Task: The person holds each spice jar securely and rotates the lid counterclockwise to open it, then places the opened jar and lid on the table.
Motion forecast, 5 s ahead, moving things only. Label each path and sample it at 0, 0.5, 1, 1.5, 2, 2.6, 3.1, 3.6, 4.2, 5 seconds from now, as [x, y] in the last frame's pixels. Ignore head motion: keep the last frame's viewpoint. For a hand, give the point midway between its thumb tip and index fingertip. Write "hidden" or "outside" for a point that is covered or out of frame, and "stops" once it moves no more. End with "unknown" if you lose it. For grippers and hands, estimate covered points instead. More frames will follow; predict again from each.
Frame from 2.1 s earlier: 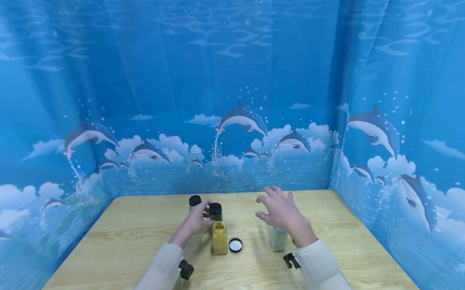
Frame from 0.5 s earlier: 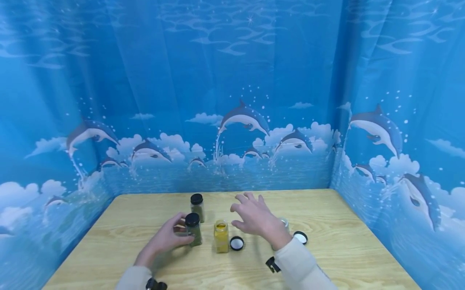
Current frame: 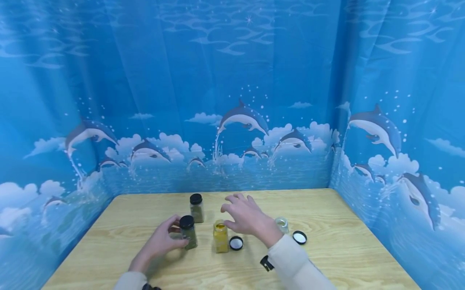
right hand: [221, 219] [202, 219] [187, 226] [176, 228] [177, 228] [176, 228] [176, 227] [175, 227] [174, 227] [171, 226]

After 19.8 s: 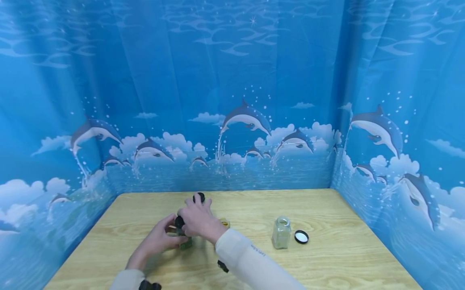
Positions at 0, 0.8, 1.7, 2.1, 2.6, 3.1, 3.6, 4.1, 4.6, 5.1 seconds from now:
glass jar of green herbs: [185, 236] [185, 236] [184, 236] [184, 236] [184, 236] [182, 235] [172, 233] [163, 231] [160, 230] [158, 230]
black lid of the green herb jar: [181, 221] [181, 221] [181, 221] [181, 222] [181, 222] [180, 220] [178, 221] [170, 241] [162, 263] [155, 270]
left hand: [185, 231] [185, 229] [185, 231] [185, 227] [185, 228] [183, 231] [173, 230] [164, 229] [160, 229] [159, 229]
right hand: [179, 224] [179, 224] [176, 224] [178, 225] [178, 225] [176, 222] [171, 225] [167, 246] [160, 267] [156, 274]

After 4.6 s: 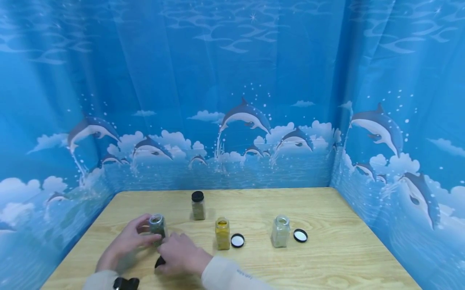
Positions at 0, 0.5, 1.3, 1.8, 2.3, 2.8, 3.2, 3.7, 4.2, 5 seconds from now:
black lid of the green herb jar: [161, 262] [153, 269] stops
brown spice jar with black lid: [198, 205] [198, 205] [198, 205] [198, 205] [198, 205] [202, 204] [209, 205] stops
left hand: [159, 228] [158, 228] [154, 220] [166, 202] [190, 199] [200, 204] [207, 205] [209, 209] stops
right hand: [158, 266] [154, 273] [152, 264] [181, 216] [202, 197] [211, 192] [217, 193] [215, 196] [208, 199] [206, 203]

